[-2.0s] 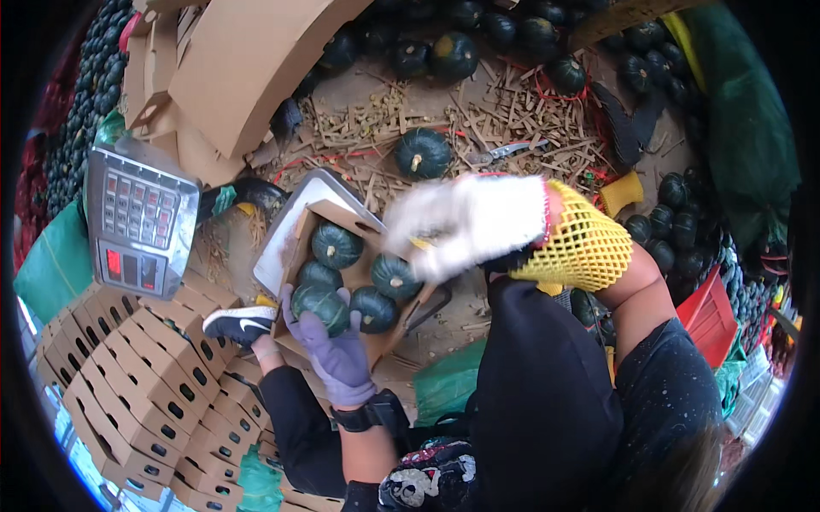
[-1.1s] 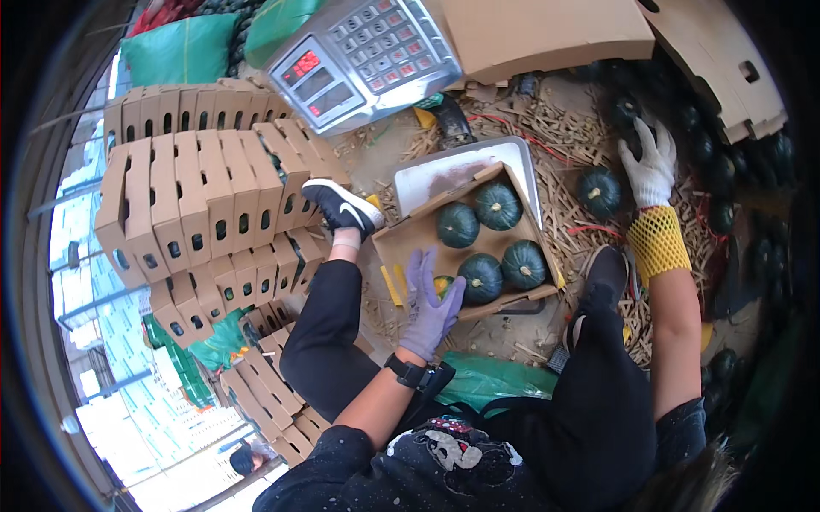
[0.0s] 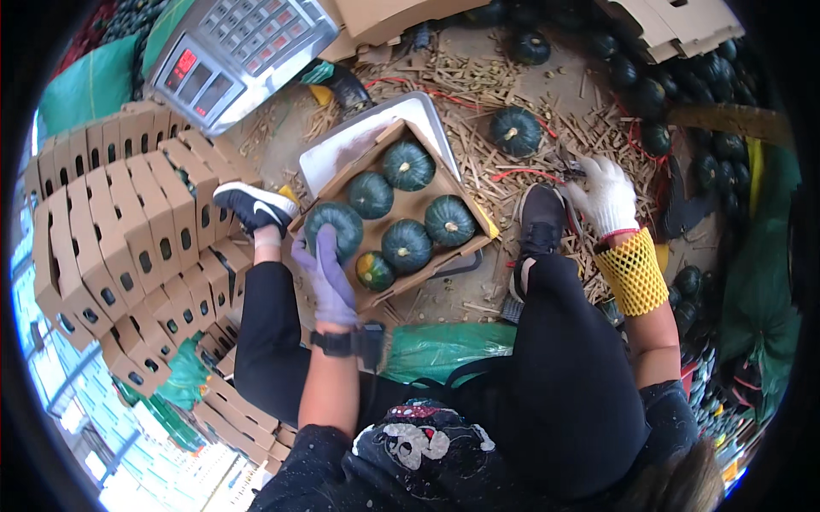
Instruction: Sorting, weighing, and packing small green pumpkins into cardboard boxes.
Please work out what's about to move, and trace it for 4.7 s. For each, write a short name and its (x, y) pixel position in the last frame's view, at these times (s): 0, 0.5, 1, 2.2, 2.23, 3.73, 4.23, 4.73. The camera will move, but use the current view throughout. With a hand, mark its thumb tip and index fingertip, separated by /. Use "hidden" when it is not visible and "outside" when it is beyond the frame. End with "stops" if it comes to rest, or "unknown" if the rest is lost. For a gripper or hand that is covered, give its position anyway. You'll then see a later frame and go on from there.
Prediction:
metal pruning shears: (568, 170) (565, 170) (568, 165) (464, 193) (463, 193) (516, 108) (507, 100) (434, 217)
red plastic string: hidden hidden hidden (450, 140) (450, 140) (450, 140) (428, 146) hidden
left hand: (326, 228)/(311, 216) (340, 251)/(296, 242) (404, 252)/(374, 223) (452, 211)/(437, 179) (451, 211)/(435, 180) (491, 253)/(472, 208) (406, 159)/(405, 157) (411, 248)/(386, 226)
right hand: (569, 192)/(576, 162) (574, 183)/(584, 152) (572, 178)/(573, 141) (487, 205)/(459, 183) (487, 204)/(460, 183) (536, 126)/(499, 80) (530, 125)/(508, 80) (448, 215)/(420, 209)

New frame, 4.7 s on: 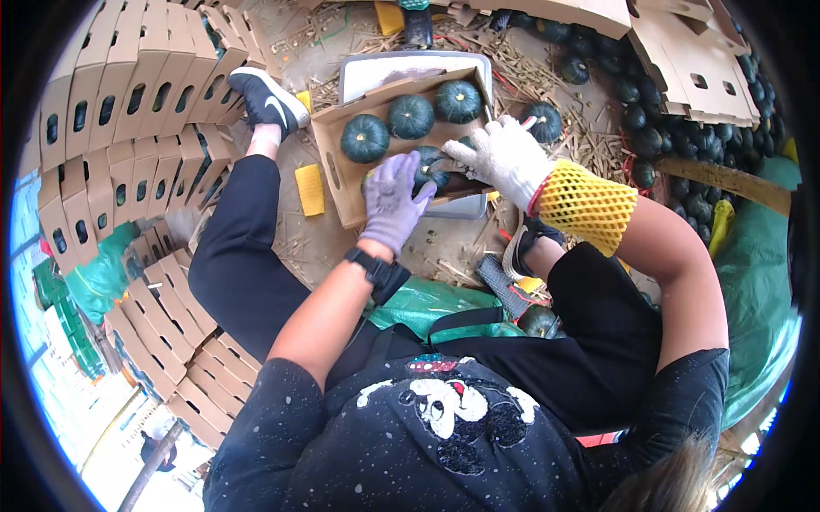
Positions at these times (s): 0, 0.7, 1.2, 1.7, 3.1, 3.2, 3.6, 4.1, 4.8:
cardboard box: (400, 145) (400, 145) (400, 145) (402, 164) (198, 251) (188, 260) hidden hidden hidden
green pumpkin with orange patch: (381, 186) (381, 186) (381, 186) (386, 211) hidden hidden hidden hidden hidden
green pumpkin: (365, 138) (365, 138) (365, 138) (352, 162) hidden hidden hidden hidden hidden
metal pruning shears: (455, 165) (440, 173) (553, 169) hidden (557, 161) stops
cardboard box: (564, 13) (564, 13) (564, 13) (564, 13) (564, 13) (564, 13) outside (430, 104) (427, 122)
left hand: (427, 182)/(414, 152) (421, 176)/(415, 152) (405, 272)/(392, 242) (340, 214)/(340, 206) (227, 247)/(218, 254) (209, 234)/(198, 242) (139, 141)/(127, 132) (405, 193)/(416, 146) (394, 212)/(406, 181)
right hand: (477, 161)/(454, 148) (471, 197)/(439, 160) (556, 187)/(546, 147) (479, 147)/(471, 133) (596, 67)/(609, 78) (579, 10)/(600, 37) (630, 26)/(651, 44) (578, 123)/(586, 106) (581, 120)/(588, 111)

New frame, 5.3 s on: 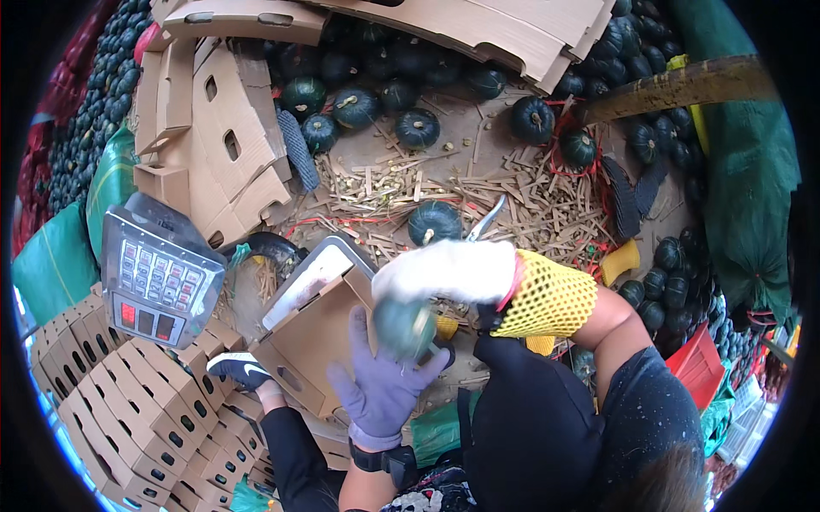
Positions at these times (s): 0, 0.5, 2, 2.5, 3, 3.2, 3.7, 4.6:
green pumpkin: (404, 325) (338, 292) (351, 291) stops
green pumpkin with pale scar: (355, 106) (349, 110) (398, 336) stops
small green pumpkin: hidden hidden (382, 224) (369, 358) stops
green pumpkin: hidden hidden (435, 67) (434, 68) (315, 346) (321, 320) (327, 316) (327, 316)
green pumpkin: hidden hidden (383, 68) (383, 68) (375, 63) (371, 89) (426, 178) (444, 193)
left hand: (345, 365)/(368, 319) (358, 302)/(316, 283) (330, 344)/(314, 323) (376, 367)/(359, 342) (307, 344)/(295, 326) (335, 319)/(299, 315) (329, 326)/(291, 313) (362, 319)/(320, 296)
right hand: (418, 255)/(393, 259) (345, 118)/(337, 103) (395, 210)/(369, 212) (426, 81)/(426, 49) (360, 80)/(370, 49) (366, 106)/(367, 69) (458, 134)/(412, 142) (429, 235)/(436, 166)

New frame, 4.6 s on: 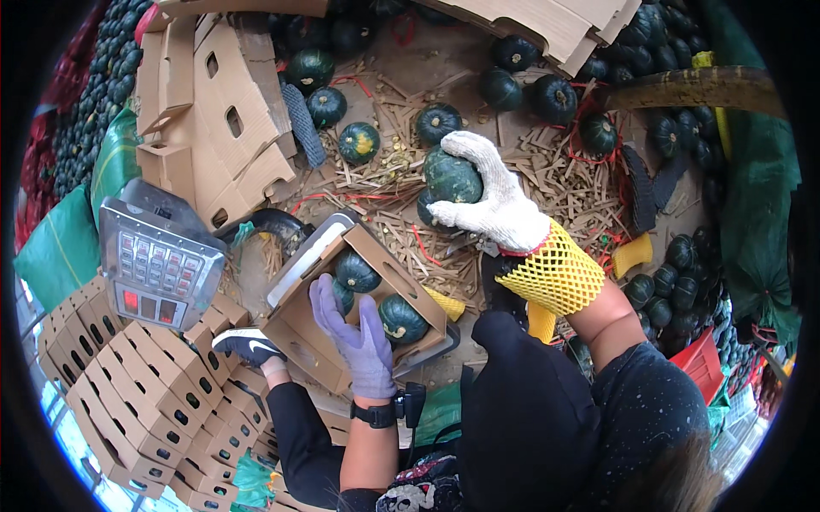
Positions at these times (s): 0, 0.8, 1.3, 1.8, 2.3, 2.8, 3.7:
metal pruning shears: (487, 235) (487, 235) (487, 235) (487, 235) (487, 235) (487, 235) (514, 247)
green pumpkin: (454, 175) (452, 220) (348, 334) (348, 357) (325, 382) (325, 382) (342, 358)
green pumpkin: (552, 99) (552, 99) (552, 99) (543, 89) (424, 270) (309, 322) (317, 305)
left hand: (366, 301)/(323, 277) (383, 314)/(340, 282) (353, 348)/(322, 312) (345, 364)/(321, 338) (323, 371)/(315, 326) (295, 326)/(287, 312) (366, 344)/(324, 333)
right hand: (437, 218)/(446, 146) (451, 260)/(464, 145) (462, 227)/(448, 202) (526, 104)/(535, 64) (456, 274)/(429, 238) (493, 231)/(484, 187) (533, 258)/(524, 225)

